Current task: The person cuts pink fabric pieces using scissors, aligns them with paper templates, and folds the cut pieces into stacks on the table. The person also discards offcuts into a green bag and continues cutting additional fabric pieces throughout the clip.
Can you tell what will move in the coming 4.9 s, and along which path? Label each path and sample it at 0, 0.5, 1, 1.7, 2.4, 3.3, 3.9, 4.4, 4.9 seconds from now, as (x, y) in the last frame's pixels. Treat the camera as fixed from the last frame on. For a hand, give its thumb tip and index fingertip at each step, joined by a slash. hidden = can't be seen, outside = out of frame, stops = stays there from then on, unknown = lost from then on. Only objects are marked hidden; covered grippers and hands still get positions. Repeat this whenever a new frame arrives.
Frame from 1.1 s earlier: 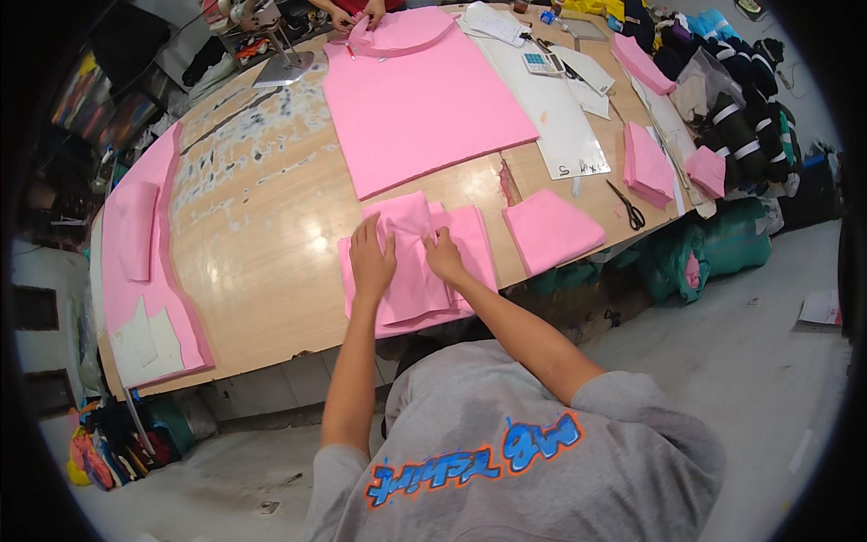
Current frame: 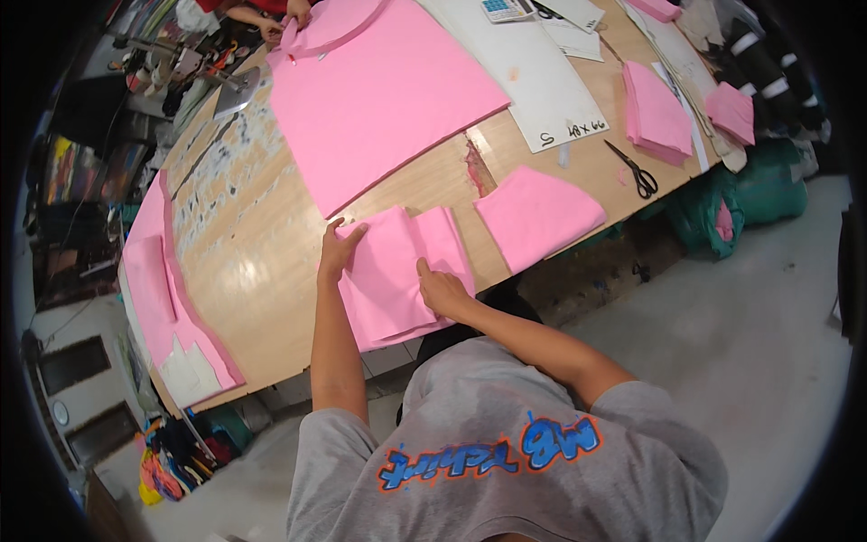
folded pink fabric bundle: (386, 278) (404, 270) (261, 289) (292, 308) stops
folded pink fabric bundle: (442, 247) (442, 247) (442, 247) (400, 279) (412, 275) (408, 251) (424, 245) (446, 234) (431, 249)
left hand: (366, 225)/(343, 222) (372, 249)/(367, 240) (283, 341)/(275, 335) (367, 347)/(363, 330) (357, 308)/(353, 301) (432, 264)/(426, 251) (428, 300)/(405, 268) (442, 298)/(431, 254) (441, 313)/(426, 275)
right hand: (425, 285)/(423, 266) (441, 247)/(442, 237) (293, 279)/(291, 273) (472, 279)/(482, 259) (480, 262)/(493, 253) (434, 264)/(432, 262) (457, 265)/(466, 251) (486, 258)/(498, 248) (469, 264)/(478, 253)

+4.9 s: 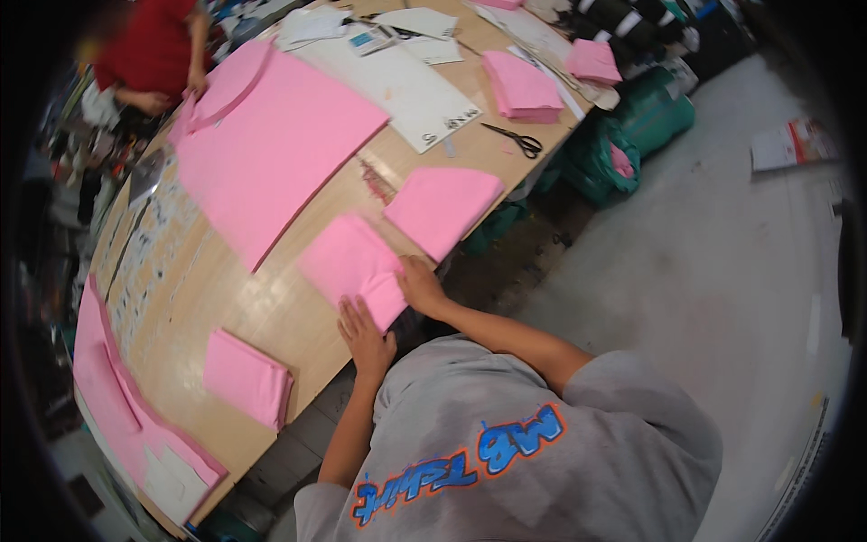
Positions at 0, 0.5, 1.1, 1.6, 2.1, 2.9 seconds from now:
stack of pink sleeve pieces: (442, 207) (442, 207) (452, 195) (323, 307) (256, 378) (252, 364)
left hand: (386, 329)/(360, 296) (373, 288)/(345, 268) (395, 297)/(378, 277) (301, 331)/(335, 306) (245, 415)/(254, 398) (252, 392)/(249, 390)
right hand: (395, 273)/(400, 261) (466, 217)/(488, 206) (462, 185)/(477, 174) (317, 299)/(307, 258) (250, 353)/(245, 329) (283, 358)/(284, 347)

